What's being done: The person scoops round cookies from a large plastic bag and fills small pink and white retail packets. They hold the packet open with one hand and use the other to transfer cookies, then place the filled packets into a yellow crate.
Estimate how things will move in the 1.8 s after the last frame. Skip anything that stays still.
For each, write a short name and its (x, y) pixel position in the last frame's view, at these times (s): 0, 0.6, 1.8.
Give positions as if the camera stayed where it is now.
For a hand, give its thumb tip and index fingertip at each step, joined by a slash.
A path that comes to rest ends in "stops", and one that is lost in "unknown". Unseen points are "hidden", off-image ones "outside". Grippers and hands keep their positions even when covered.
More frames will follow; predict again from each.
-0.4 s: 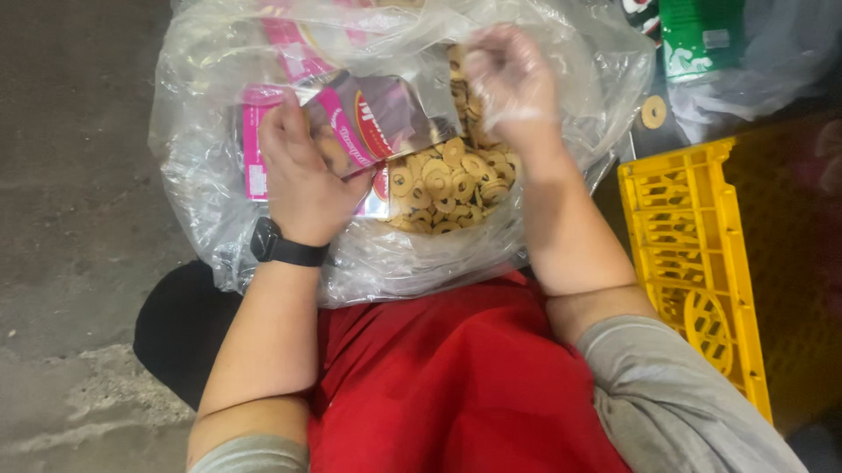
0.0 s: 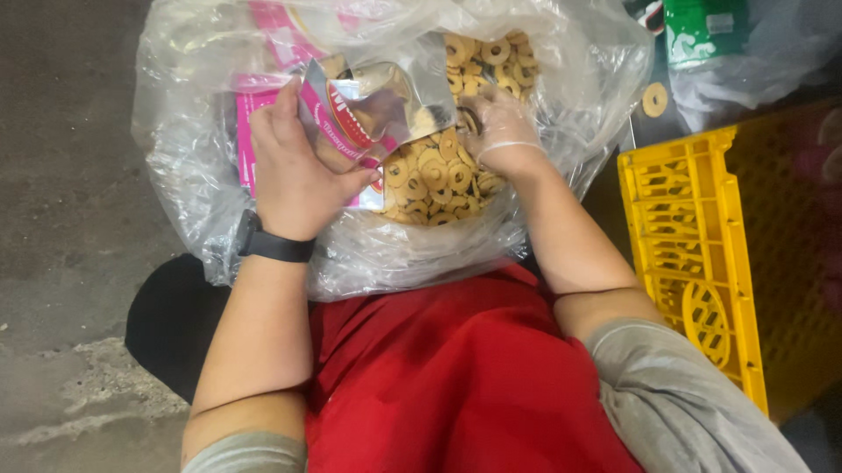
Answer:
pink and white cookie packet: (366, 116) (370, 123) (335, 109)
left hand: (371, 176)/(291, 79) (359, 178)/(310, 99) (266, 106)/(303, 104)
right hand: (457, 142)/(460, 100) (432, 107)/(449, 74) (459, 141)/(454, 131)

